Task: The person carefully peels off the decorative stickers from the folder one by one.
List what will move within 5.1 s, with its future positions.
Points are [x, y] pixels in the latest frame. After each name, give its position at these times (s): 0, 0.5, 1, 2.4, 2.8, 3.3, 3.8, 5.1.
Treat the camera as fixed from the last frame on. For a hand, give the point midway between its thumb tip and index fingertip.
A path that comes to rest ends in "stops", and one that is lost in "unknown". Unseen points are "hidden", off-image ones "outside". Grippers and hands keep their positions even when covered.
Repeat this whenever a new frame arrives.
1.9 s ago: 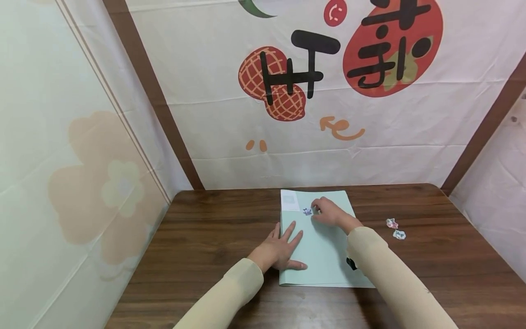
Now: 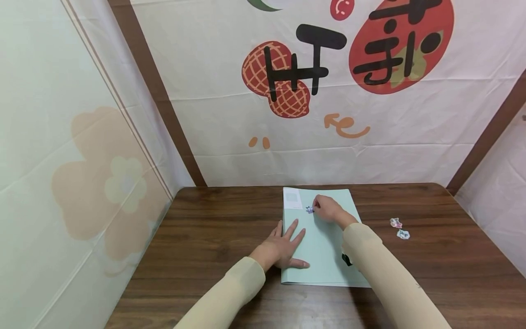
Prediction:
purple cartoon sticker: [310, 209] [310, 209] [310, 209] [310, 205] [311, 210] [314, 211] [343, 204] [412, 228]
right hand: [303, 206] [303, 206] [303, 206] [304, 204] [305, 207] [309, 206] [336, 202] [404, 228]

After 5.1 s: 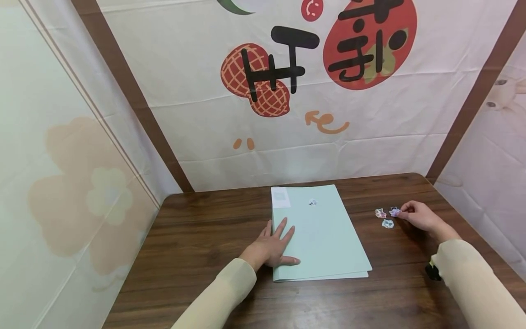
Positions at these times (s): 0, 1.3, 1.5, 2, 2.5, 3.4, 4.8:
right hand: [387, 213] [383, 214] [382, 213] [378, 210] [371, 203] [313, 197] [303, 198]

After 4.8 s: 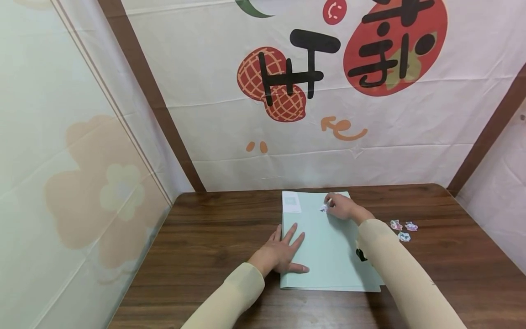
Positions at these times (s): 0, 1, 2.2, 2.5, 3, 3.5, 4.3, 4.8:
white and lilac cartoon sticker: [325, 208] [325, 209] [325, 208] [325, 208] [330, 210] [332, 212] [344, 213] [359, 211]
right hand: [315, 206] [314, 206] [315, 206] [316, 205] [318, 203] [321, 206] [335, 208] [351, 207]

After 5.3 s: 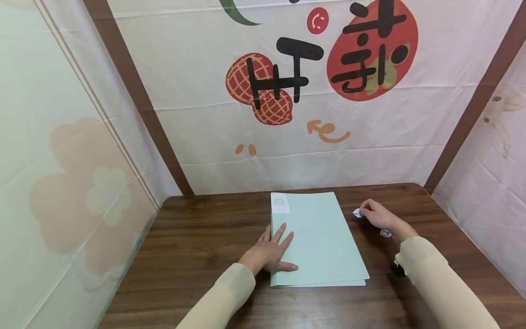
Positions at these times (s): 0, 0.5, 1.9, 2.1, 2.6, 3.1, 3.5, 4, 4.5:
right hand: [349, 210] [356, 212] [356, 216] [355, 215] [353, 215] [348, 214] [343, 215] [323, 227] [310, 247]

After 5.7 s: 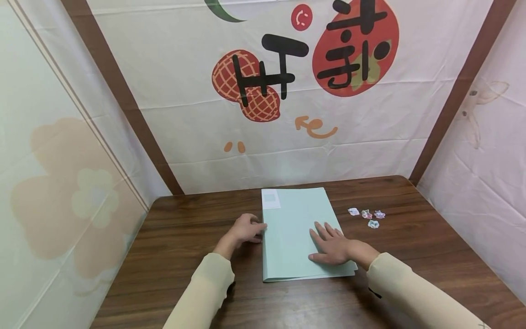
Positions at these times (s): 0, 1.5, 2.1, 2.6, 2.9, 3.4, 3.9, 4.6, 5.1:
mint green folder: [302, 233] [304, 236] [307, 232] [313, 231] [316, 229] [314, 193] [303, 196] [297, 210] [293, 221]
left hand: [253, 223] [259, 234] [268, 222] [282, 220] [286, 221] [284, 226] [271, 215] [252, 219] [250, 225]
right hand: [298, 242] [300, 241] [276, 236] [281, 236] [290, 234] [309, 206] [312, 201] [316, 213] [316, 225]

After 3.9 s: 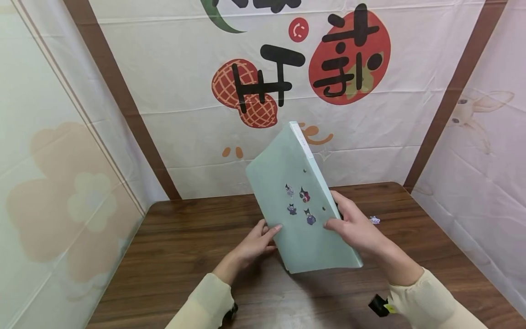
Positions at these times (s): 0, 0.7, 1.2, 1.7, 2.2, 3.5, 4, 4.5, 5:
mint green folder: [299, 201] [293, 215] [290, 227] [287, 238] stops
left hand: [267, 221] [248, 225] [246, 231] [244, 240] [245, 241] [257, 247] [267, 253] unknown
right hand: [308, 205] [312, 218] [312, 232] [309, 237] [311, 237] [310, 242] [310, 242] [311, 237] [300, 227]

